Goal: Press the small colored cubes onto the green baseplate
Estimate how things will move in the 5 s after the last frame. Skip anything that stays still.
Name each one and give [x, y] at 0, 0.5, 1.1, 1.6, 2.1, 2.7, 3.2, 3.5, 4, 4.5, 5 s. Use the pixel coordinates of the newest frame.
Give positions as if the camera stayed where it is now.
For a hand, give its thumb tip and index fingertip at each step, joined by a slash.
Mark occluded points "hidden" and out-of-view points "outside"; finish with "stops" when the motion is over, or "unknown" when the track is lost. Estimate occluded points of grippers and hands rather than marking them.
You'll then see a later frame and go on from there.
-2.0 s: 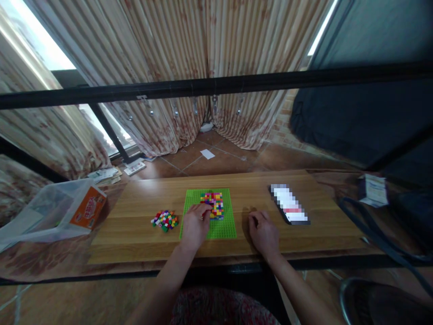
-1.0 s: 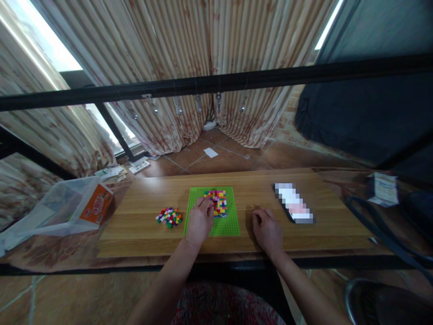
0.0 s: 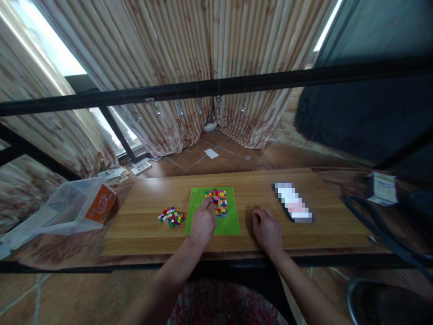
small orange cube: hidden hidden hidden hidden hidden [186, 217] [212, 210] [215, 208] [214, 205] hidden hidden
left hand: [213, 209]/[218, 212] [194, 218]/[198, 210] [170, 224]/[170, 221] [171, 225]/[171, 219] [168, 225]/[170, 219] [187, 221]/[189, 219] [211, 211]/[214, 210] [214, 210]/[217, 209] [212, 210]/[215, 206] [213, 209]/[217, 211] [214, 212]/[216, 214]

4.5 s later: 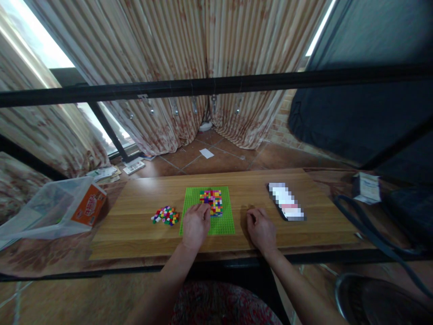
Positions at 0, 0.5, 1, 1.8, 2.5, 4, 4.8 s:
left hand: [207, 209]/[211, 211] [209, 212]/[211, 214] [206, 220]/[210, 210] [171, 229]/[174, 225] [172, 227]/[175, 226] [212, 211]/[214, 212] [207, 220]/[210, 210]

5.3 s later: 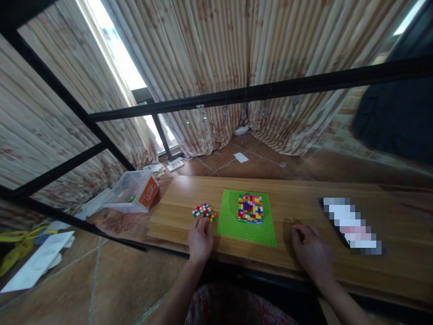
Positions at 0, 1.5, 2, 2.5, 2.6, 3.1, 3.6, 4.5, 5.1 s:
left hand: [208, 225]/[211, 222] [246, 215]/[250, 215] [248, 215]/[252, 215] [247, 214]/[251, 214] [247, 214]/[250, 214] [248, 216]/[251, 216] [249, 219]/[252, 217] [198, 216]/[200, 213] [203, 214]/[208, 214]

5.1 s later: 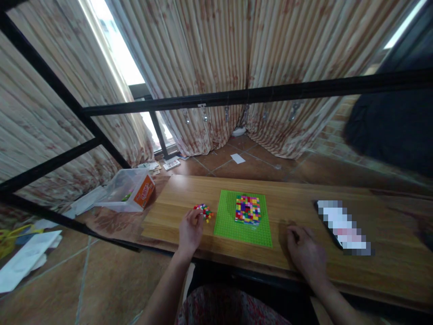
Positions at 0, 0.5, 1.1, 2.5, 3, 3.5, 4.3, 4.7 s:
left hand: [201, 215]/[205, 215] [241, 212]/[246, 213] [240, 212]/[245, 210] [241, 214]/[246, 217] [229, 223]/[235, 215] [197, 218]/[201, 214] [200, 217]/[204, 216] [202, 214]/[206, 211]

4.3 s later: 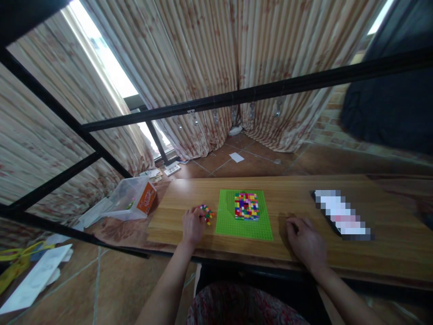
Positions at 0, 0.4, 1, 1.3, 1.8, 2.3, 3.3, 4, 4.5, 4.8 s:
small pink cube: hidden [205, 208] [213, 216] [225, 215] [237, 207] [240, 203] [240, 204] hidden hidden hidden
left hand: [201, 218]/[205, 217] [203, 215]/[206, 211] [215, 217]/[214, 214] [226, 216]/[227, 212] [233, 210]/[239, 210] [239, 211]/[243, 206] [239, 209]/[242, 207] [239, 209]/[245, 211] [221, 221]/[226, 219] [203, 230]/[208, 227]

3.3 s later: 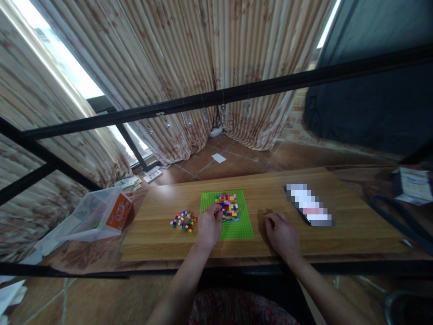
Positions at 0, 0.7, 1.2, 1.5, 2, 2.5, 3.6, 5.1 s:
small white cube: hidden hidden hidden hidden hidden [201, 222] [221, 209] hidden
left hand: [220, 212]/[223, 210] [220, 212]/[226, 214] [203, 228]/[208, 224] [185, 239]/[190, 235] [189, 235]/[192, 234] [199, 224]/[203, 226] [219, 211]/[223, 212] [221, 213]/[224, 214]

